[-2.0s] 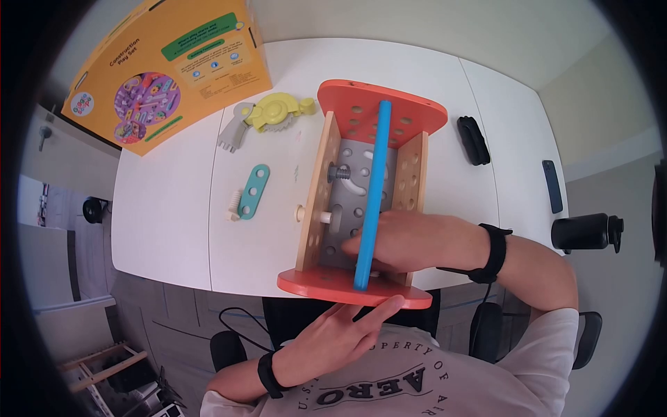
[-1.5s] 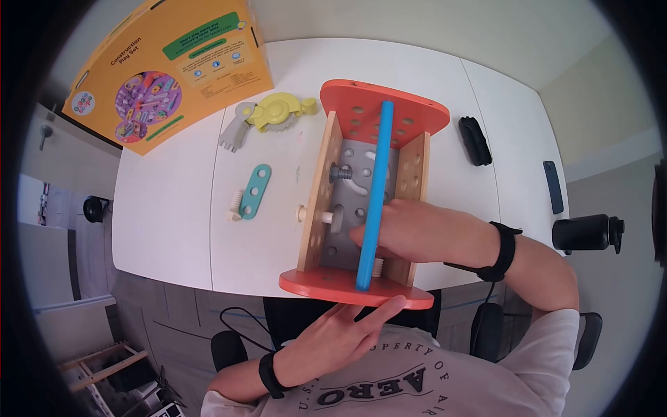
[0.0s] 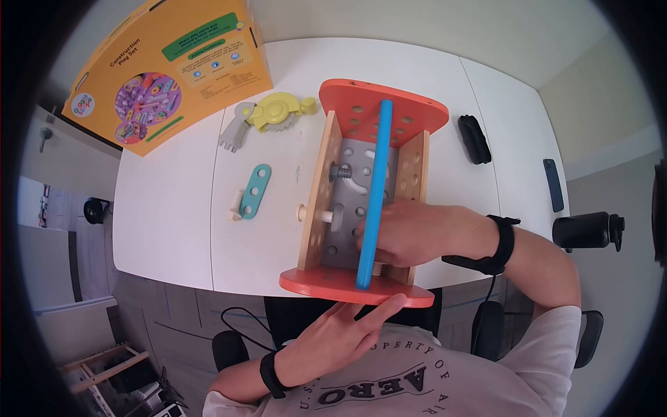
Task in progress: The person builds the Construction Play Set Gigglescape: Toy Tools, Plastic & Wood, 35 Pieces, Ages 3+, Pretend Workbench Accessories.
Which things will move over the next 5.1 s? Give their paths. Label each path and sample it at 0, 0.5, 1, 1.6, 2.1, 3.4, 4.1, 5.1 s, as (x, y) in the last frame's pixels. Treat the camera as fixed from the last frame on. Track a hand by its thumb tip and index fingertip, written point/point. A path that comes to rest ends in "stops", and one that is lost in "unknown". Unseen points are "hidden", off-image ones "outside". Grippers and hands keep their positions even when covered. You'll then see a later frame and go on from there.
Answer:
wooden toy toolbox workbench with orange ends: (367, 193) (367, 192) (369, 192) (369, 192) (369, 192) (368, 193) (362, 192) (357, 208)
left hand: (371, 331)/(403, 291) (371, 331)/(401, 288) (369, 330)/(400, 288) (376, 327)/(392, 290) (369, 329)/(400, 288) (368, 330)/(400, 290) (373, 329)/(386, 291) (253, 224)/(253, 198)
right hand: (371, 259)/(368, 248) (369, 261)/(366, 252) (368, 267)/(358, 258) (367, 266)/(339, 251) (370, 264)/(345, 254) (374, 262)/(330, 248) (409, 231)/(389, 221) (464, 158)/(438, 161)

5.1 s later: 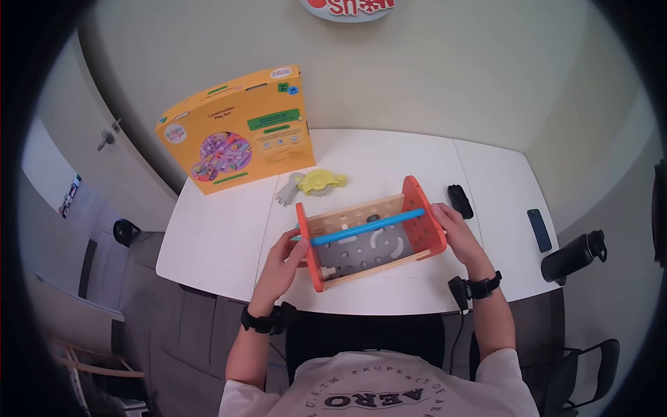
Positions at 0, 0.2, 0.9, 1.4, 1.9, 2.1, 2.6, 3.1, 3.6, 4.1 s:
wooden toy toolbox workbench with orange ends: (370, 238) (371, 238) (372, 239) (380, 215) (378, 217) (378, 221) (381, 226) (392, 227) stops
yellow and gray toy circular saw: (314, 182) (314, 182) (314, 182) (314, 182) (314, 182) (314, 182) (314, 182) (314, 182) (318, 180) (300, 150)
left hand: (305, 240)/(304, 230) (305, 239)/(305, 231) (306, 239)/(311, 236) (277, 243)/(281, 203) (328, 274)/(306, 215) (333, 277)/(310, 217) (337, 279)/(323, 224) (294, 209)/(287, 190) (293, 192)/(290, 186) (321, 171)/(310, 143)
right hand: (435, 204)/(422, 212) (430, 203)/(417, 213) (431, 216)/(421, 214) (479, 218)/(457, 185) (428, 254)/(433, 205) (429, 255)/(434, 210) (434, 254)/(438, 214) stops

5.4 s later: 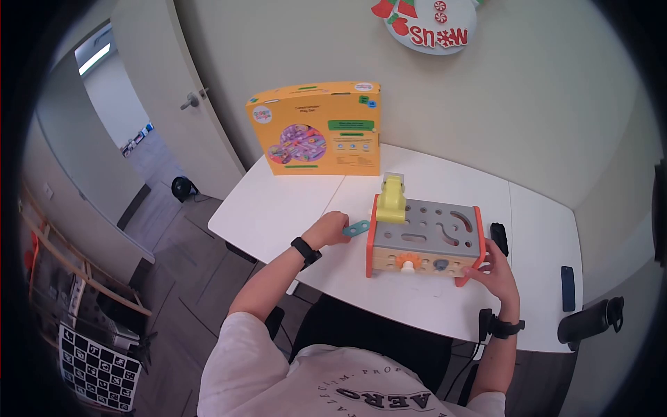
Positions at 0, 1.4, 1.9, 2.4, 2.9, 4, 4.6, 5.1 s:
wooden toy toolbox workbench with orange ends: (426, 239) (426, 238) (429, 237) (434, 235) stops
teal three-hole strip: (355, 228) (338, 234) stops
white toy bolt: (333, 235) (333, 235) (341, 251) (357, 280) (477, 235) stops
left hand: (346, 239)/(343, 229) (330, 245)/(325, 234) (358, 275)/(370, 264) (359, 289)/(370, 278) (480, 243)/(483, 232) (475, 236)/(484, 230) stops
right hand: (464, 271)/(476, 238) (462, 272)/(474, 241) (462, 272)/(475, 240) (490, 275)/(507, 238) (496, 275)/(506, 243) (479, 245)/(485, 237) (481, 246)/(487, 231) (475, 244)/(483, 235)

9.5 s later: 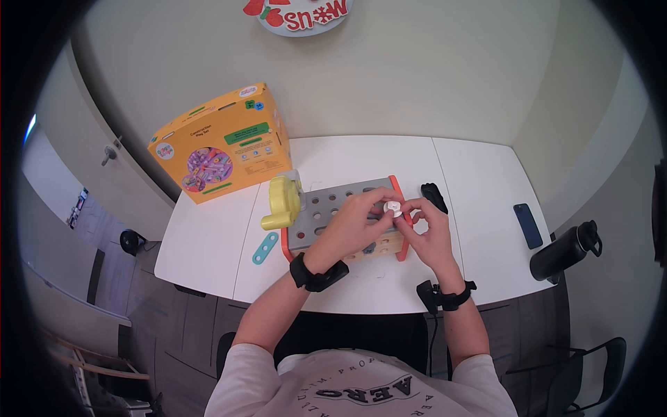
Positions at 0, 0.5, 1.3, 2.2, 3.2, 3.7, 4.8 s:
right hand: (396, 218)/(402, 209) (396, 219)/(403, 209) (393, 219)/(402, 205) (395, 220)/(402, 203) (397, 241)/(405, 194) stops

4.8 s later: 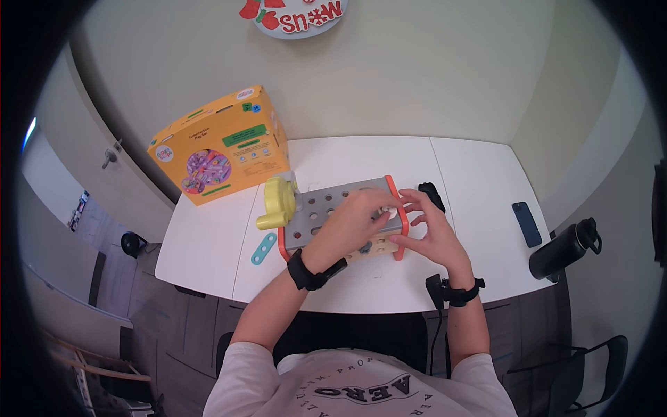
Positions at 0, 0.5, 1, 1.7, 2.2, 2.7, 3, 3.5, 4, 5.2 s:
left hand: (386, 217)/(396, 201) (391, 221)/(401, 206) (392, 218)/(398, 204) (393, 225)/(398, 209) (386, 226)/(392, 203) (383, 219)/(392, 199) (391, 218)/(398, 196) (380, 219)/(394, 197) (321, 276)/(325, 260) (254, 258)/(253, 241)

